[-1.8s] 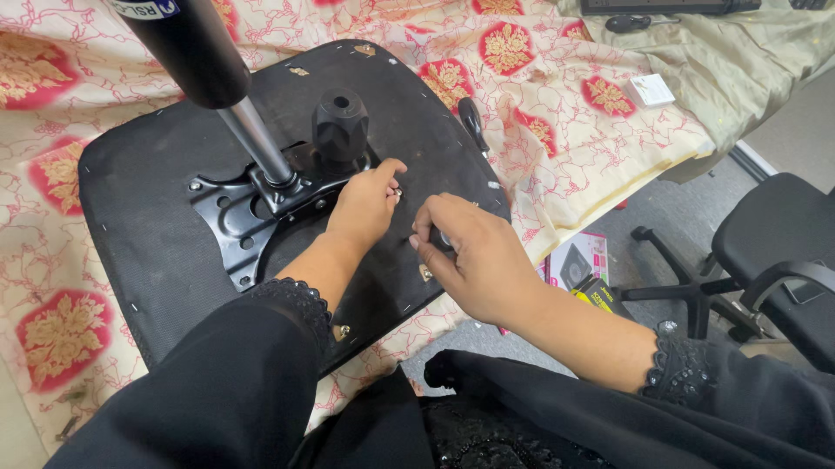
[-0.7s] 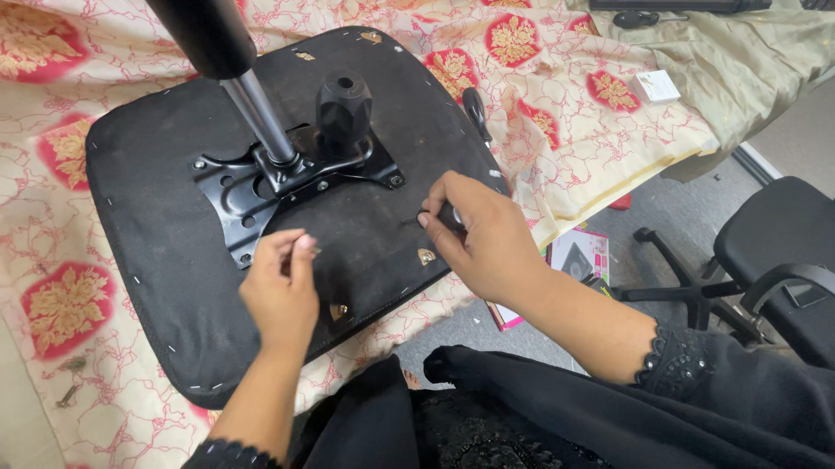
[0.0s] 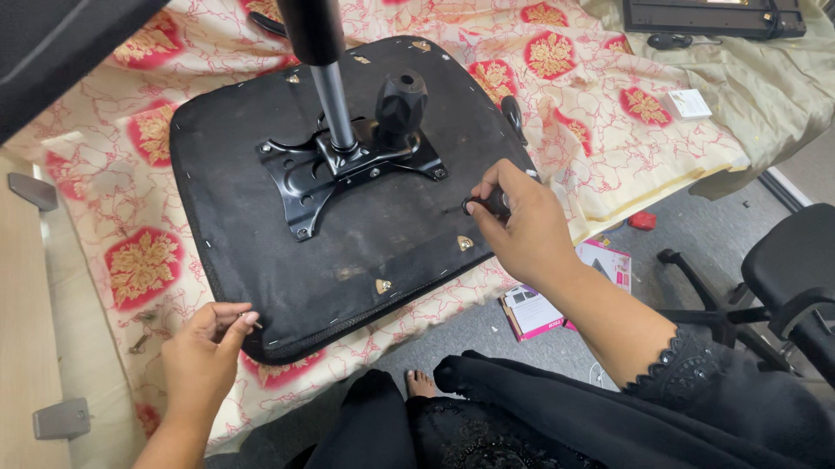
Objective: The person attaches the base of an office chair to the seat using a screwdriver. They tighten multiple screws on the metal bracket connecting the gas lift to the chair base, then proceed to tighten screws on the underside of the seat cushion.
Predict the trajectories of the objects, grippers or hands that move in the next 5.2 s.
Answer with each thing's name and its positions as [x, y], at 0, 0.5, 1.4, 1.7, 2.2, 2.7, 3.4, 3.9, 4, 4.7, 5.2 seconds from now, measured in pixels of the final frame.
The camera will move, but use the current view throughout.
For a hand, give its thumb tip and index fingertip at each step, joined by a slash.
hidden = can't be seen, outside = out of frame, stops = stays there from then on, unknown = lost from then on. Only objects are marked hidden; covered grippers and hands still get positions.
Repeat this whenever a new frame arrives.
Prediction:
screwdriver with dark red and black handle: [485, 203] [534, 215] [533, 236] [518, 231] [473, 204] [292, 163] [283, 156] [263, 167] [260, 171] [251, 193] [237, 164]
small silver screw: [256, 322] [288, 301] [272, 232] [278, 231] [277, 230] [280, 229] [282, 228] [284, 227] [284, 229] stops
left hand: [249, 316]/[244, 308] [293, 302]/[288, 294] [286, 224]/[275, 226] [288, 227]/[279, 229] [286, 229]/[275, 225] [291, 228]/[279, 227] [293, 227]/[280, 227] [296, 227]/[283, 227] stops
right hand: [472, 207]/[489, 196] [525, 215]/[541, 204] [526, 232]/[545, 224] [514, 228]/[532, 216] [462, 215]/[474, 189] [283, 167]/[286, 137] [271, 158]/[274, 126] [247, 167]/[246, 136] [242, 175]/[241, 145] [227, 185]/[253, 146] [234, 155]/[202, 136]

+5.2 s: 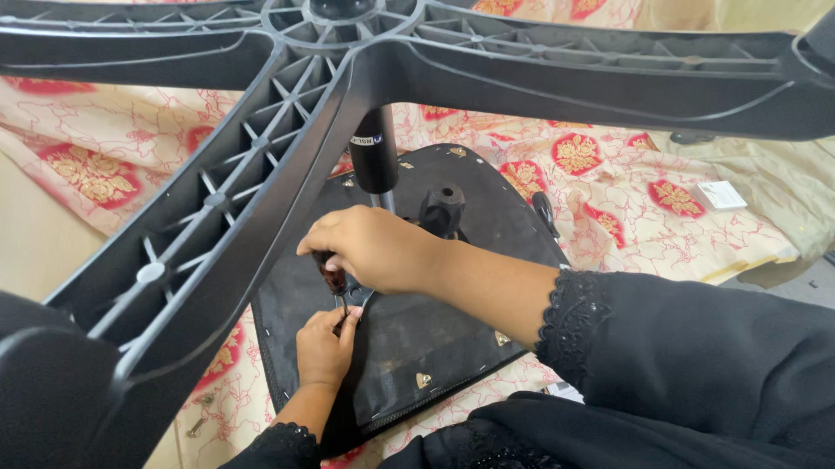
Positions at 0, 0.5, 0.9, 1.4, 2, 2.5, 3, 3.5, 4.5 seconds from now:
screwdriver with dark red and black handle: [333, 274] [333, 271] [334, 287] [330, 294] [328, 294] [325, 282] [333, 286] [335, 294] [335, 287]
right hand: [331, 267]/[307, 252] [307, 258]/[331, 237] [300, 276]/[300, 249] [308, 279]/[324, 266] [326, 292]/[301, 281] [302, 285]/[335, 270] [342, 280]/[316, 268] [309, 284]/[342, 275] [315, 278]/[343, 268]

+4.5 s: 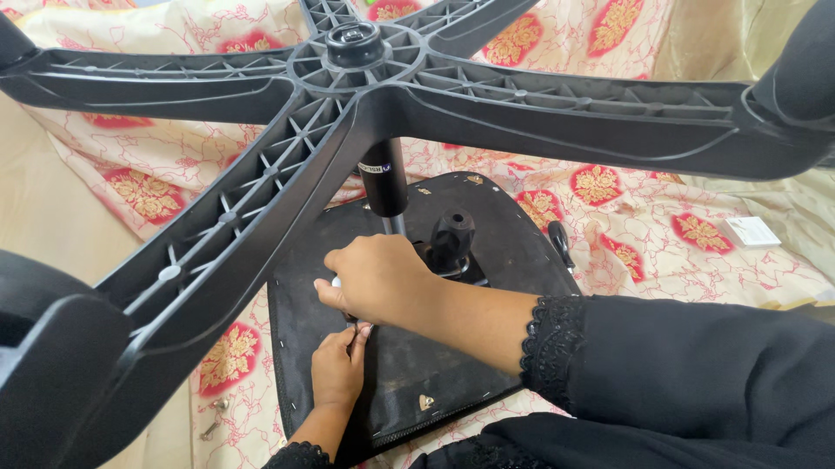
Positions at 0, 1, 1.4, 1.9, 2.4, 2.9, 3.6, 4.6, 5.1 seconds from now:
screwdriver with dark red and black handle: [342, 297] [339, 306] [335, 297] [335, 299] [336, 294] [311, 334] [341, 320] stops
left hand: [365, 328]/[362, 327] [363, 328]/[361, 328] [364, 328]/[363, 327] [363, 328]/[364, 329] [364, 328]/[365, 330] [360, 338]/[360, 341] [363, 333]/[360, 338] [357, 335]/[351, 340] [366, 332]/[359, 326]
right hand: [324, 288]/[351, 280] [314, 293]/[314, 269] [315, 279]/[331, 268] [335, 296]/[320, 292] [311, 295]/[336, 264] [325, 325]/[273, 322] [315, 299]/[325, 288] [313, 308]/[316, 289] [316, 285]/[343, 281]

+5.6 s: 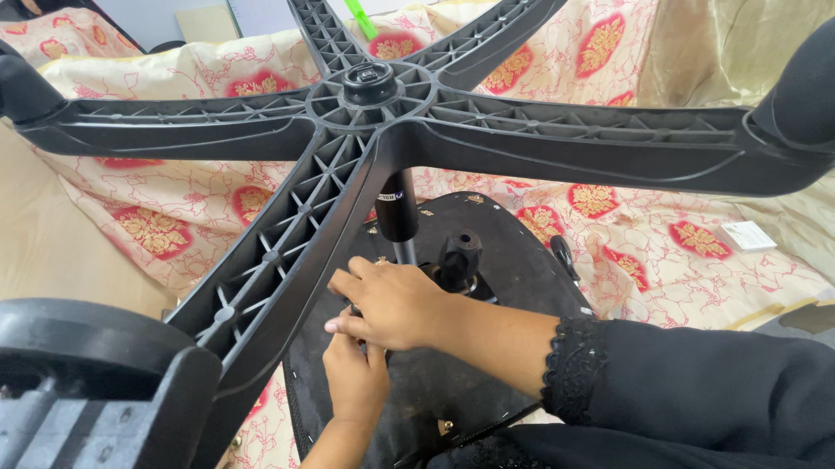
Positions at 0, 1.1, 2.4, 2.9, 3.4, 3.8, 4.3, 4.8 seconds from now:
screwdriver with dark red and black handle: [351, 317] [351, 315] [370, 329] [367, 326] [373, 329] [369, 329] [370, 319] [360, 319]
left hand: [376, 324]/[367, 308] [380, 315]/[355, 295] [351, 311]/[366, 306] [392, 308]/[379, 306] [366, 313]/[372, 295] [388, 309]/[376, 317] [384, 307]/[388, 290] [378, 312]/[359, 305]
right hand: [332, 326]/[341, 291] [340, 322]/[349, 301] [502, 382]/[512, 326] [506, 380]/[515, 325] [507, 378]/[515, 324] [509, 360]/[523, 317] stops

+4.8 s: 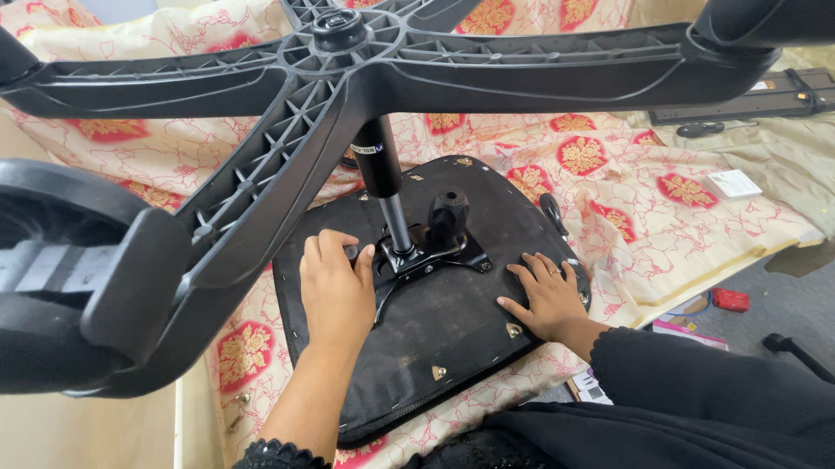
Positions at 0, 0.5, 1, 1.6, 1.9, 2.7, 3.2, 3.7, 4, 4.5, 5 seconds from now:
screwdriver with dark red and black handle: [352, 257] [353, 260] [353, 248] [353, 249] [352, 250] [349, 246] [347, 244] [341, 249] [337, 253] [331, 257] [333, 259]
left hand: [369, 250]/[351, 244] [368, 250]/[360, 230] [363, 238]/[347, 227] [344, 239]/[358, 234] [366, 237]/[371, 231] [354, 215]/[371, 234] [358, 225]/[351, 240] [344, 226]/[346, 234] [346, 229]/[342, 238] [357, 225]/[323, 244] [354, 233]/[349, 244]

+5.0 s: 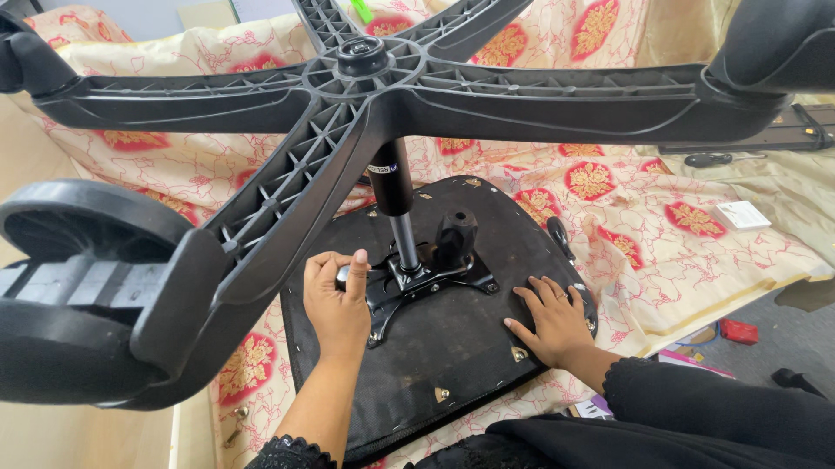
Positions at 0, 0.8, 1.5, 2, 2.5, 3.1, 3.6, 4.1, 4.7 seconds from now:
screwdriver with dark red and black handle: [343, 276] [349, 274] hidden hidden hidden [320, 285] [328, 291] [341, 274] [348, 287]
left hand: [365, 251]/[359, 262] [372, 253]/[367, 248] [372, 253]/[379, 249] [336, 257]/[348, 255] [345, 246]/[348, 276] [333, 264]/[328, 274] [356, 269]/[334, 283] [355, 265]/[347, 248] [363, 263]/[365, 269]

